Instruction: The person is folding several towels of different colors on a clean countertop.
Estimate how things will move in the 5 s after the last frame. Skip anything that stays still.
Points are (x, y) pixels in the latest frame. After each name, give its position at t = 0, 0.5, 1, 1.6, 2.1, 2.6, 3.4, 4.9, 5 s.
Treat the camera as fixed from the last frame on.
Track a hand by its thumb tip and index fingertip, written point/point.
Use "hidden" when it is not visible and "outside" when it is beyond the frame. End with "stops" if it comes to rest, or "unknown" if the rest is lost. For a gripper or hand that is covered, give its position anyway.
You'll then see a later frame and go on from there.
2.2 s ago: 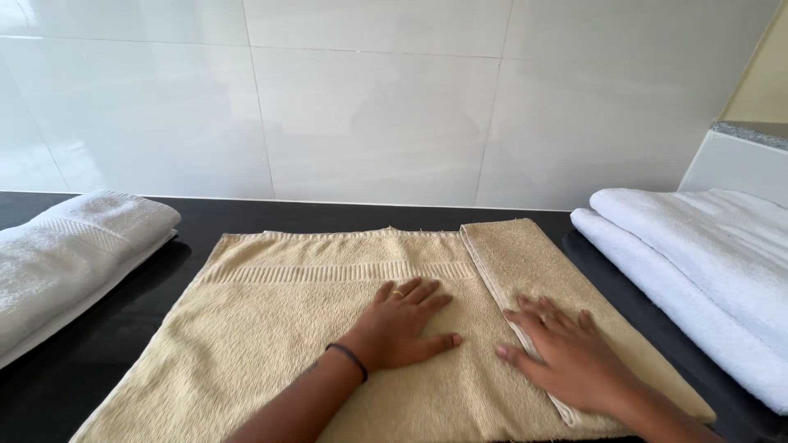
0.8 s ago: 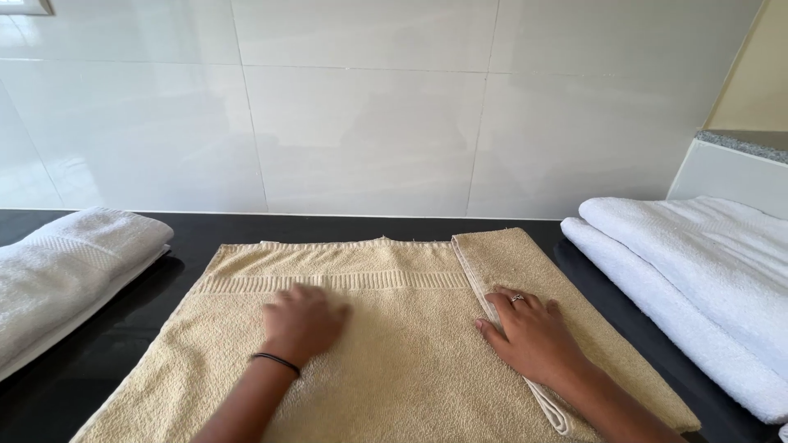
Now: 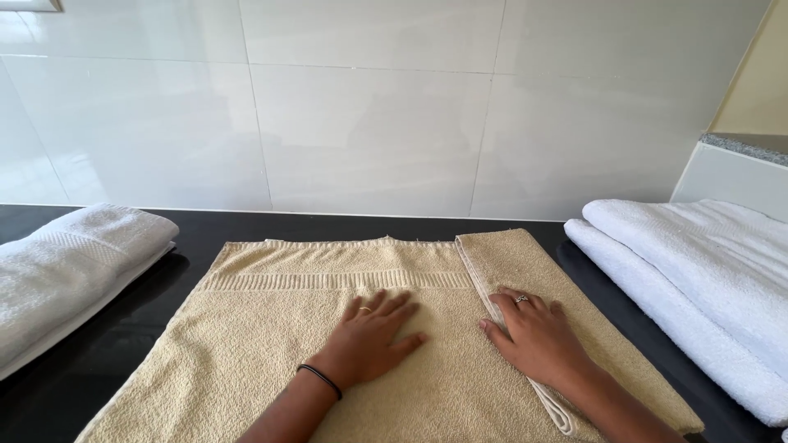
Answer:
left hand: (425, 336)/(414, 301) (364, 308)/(351, 282) (363, 308)/(351, 283) (366, 306)/(355, 280) (368, 306)/(355, 280) stops
right hand: (485, 326)/(497, 297) (487, 329)/(497, 300) (503, 339)/(495, 320) (560, 436)/(542, 371) (555, 378)/(541, 338) (522, 359)/(530, 357) (480, 272)/(466, 259) (559, 306)/(563, 282) (573, 293)/(590, 285)

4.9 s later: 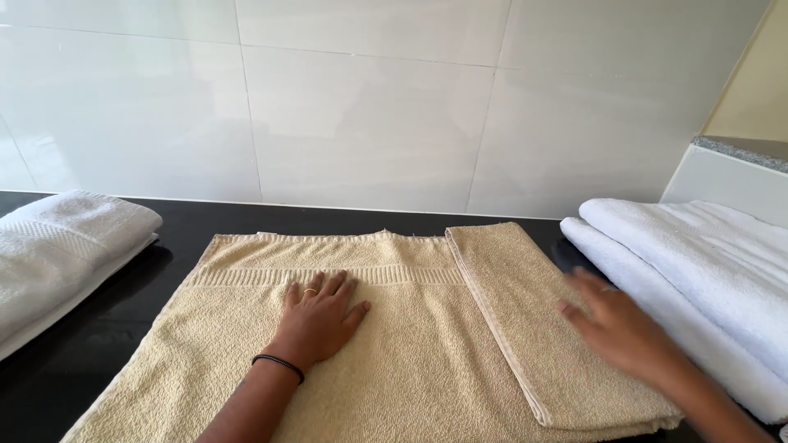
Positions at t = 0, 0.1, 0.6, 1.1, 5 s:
beige towel: (376, 332) (375, 332) (373, 332) (377, 332) (342, 318)
left hand: (366, 303)/(351, 277) (366, 303)/(352, 277) (365, 304)/(352, 277) (365, 306)/(352, 279) (416, 240)/(407, 226)
right hand: (559, 309)/(562, 284) (572, 295)/(588, 287) (571, 304)/(582, 313) (573, 328)/(573, 301) unknown

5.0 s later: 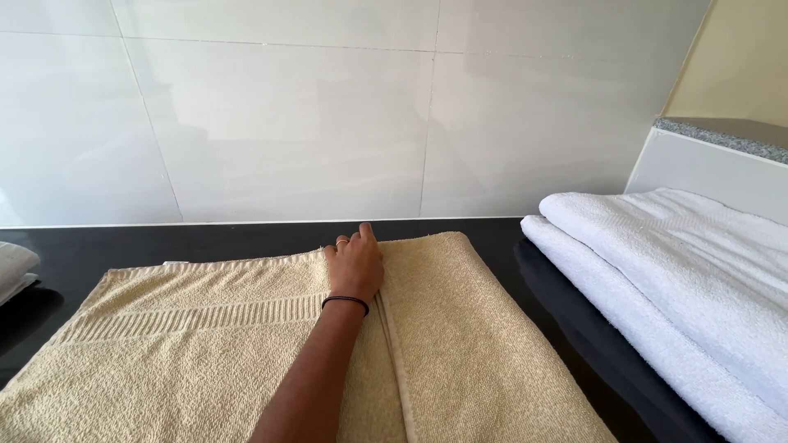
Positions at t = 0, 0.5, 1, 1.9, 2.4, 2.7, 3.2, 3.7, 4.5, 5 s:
beige towel: (295, 345) (295, 346) (306, 343) (312, 382) (308, 387) (315, 377) (321, 383) (318, 394) (301, 405) (213, 442)
left hand: (374, 253)/(364, 238) (377, 231)/(364, 207) (454, 255)/(439, 225) outside/(562, 412) outside outside outside outside outside outside/(437, 431)

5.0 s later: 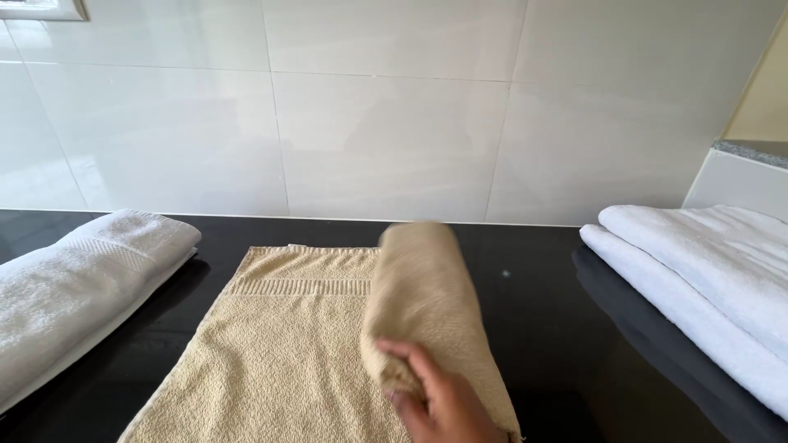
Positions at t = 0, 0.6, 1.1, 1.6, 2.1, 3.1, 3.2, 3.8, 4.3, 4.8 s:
beige towel: (332, 345) (336, 342) (340, 333) (345, 335) (422, 337) (507, 347) (510, 349) (503, 348) stops
right hand: (394, 387)/(387, 343) (472, 294)/(473, 262) (379, 423)/(366, 376) (459, 317)/(468, 317) (521, 307)/(524, 279) (561, 329)/(547, 272) (566, 333)/(549, 280) (597, 335)/(592, 305) (593, 330)/(579, 296) (559, 342)/(549, 291)

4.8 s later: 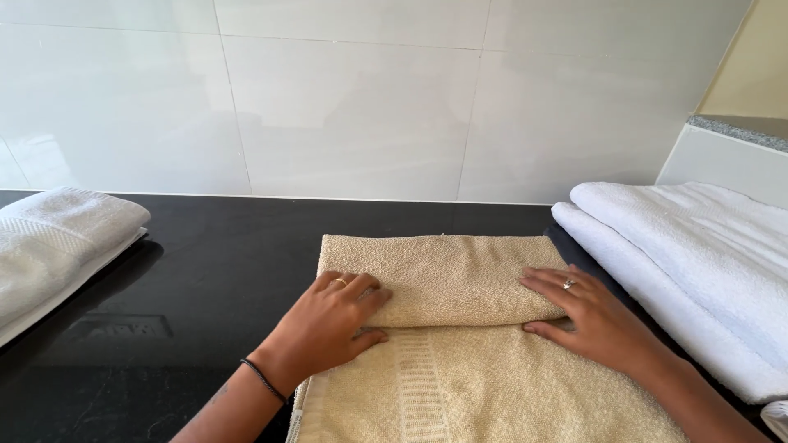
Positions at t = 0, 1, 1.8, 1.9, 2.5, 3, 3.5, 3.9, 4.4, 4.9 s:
beige towel: (465, 342) (460, 343) (460, 331) (464, 334) (457, 327) (459, 335) stops
left hand: (389, 336)/(381, 292) (429, 370)/(422, 307) (426, 380)/(416, 319) (427, 378)/(414, 317) (421, 385)/(397, 297) (419, 382)/(399, 298) (389, 371)/(394, 311) (460, 408)/(473, 397) (462, 415)/(495, 394) (468, 429)/(495, 406)
right hand: (528, 329)/(519, 277) (503, 323)/(499, 306) (463, 273)/(478, 246) (494, 278)/(510, 251) (431, 372)/(430, 304) (515, 370)/(513, 309) (585, 362)/(582, 310) (509, 360)/(487, 319) (337, 368)/(317, 316) (326, 332)/(313, 287)

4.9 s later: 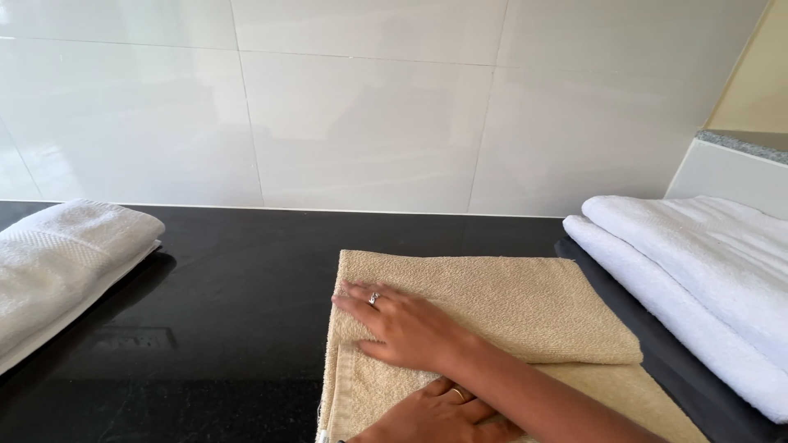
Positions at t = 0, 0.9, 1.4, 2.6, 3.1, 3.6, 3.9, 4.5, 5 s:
beige towel: (486, 352) (493, 361) (485, 352) (494, 361) (488, 360) (492, 365) (492, 365) (496, 367) (483, 335)
left hand: outside/(525, 422) outside/(534, 421) outside/(517, 415) (424, 370)/(413, 303) (418, 353)/(409, 305) (331, 350)/(358, 321) (334, 433)/(361, 385) (339, 422)/(367, 388) (353, 303)/(352, 333)
right hand: (353, 346)/(339, 300) (564, 362)/(532, 306) (555, 350)/(533, 290) (567, 308)/(553, 278) (542, 336)/(519, 301) (631, 334)/(614, 303) (672, 402)/(640, 369) (671, 421)/(652, 391) (601, 293)/(594, 310)

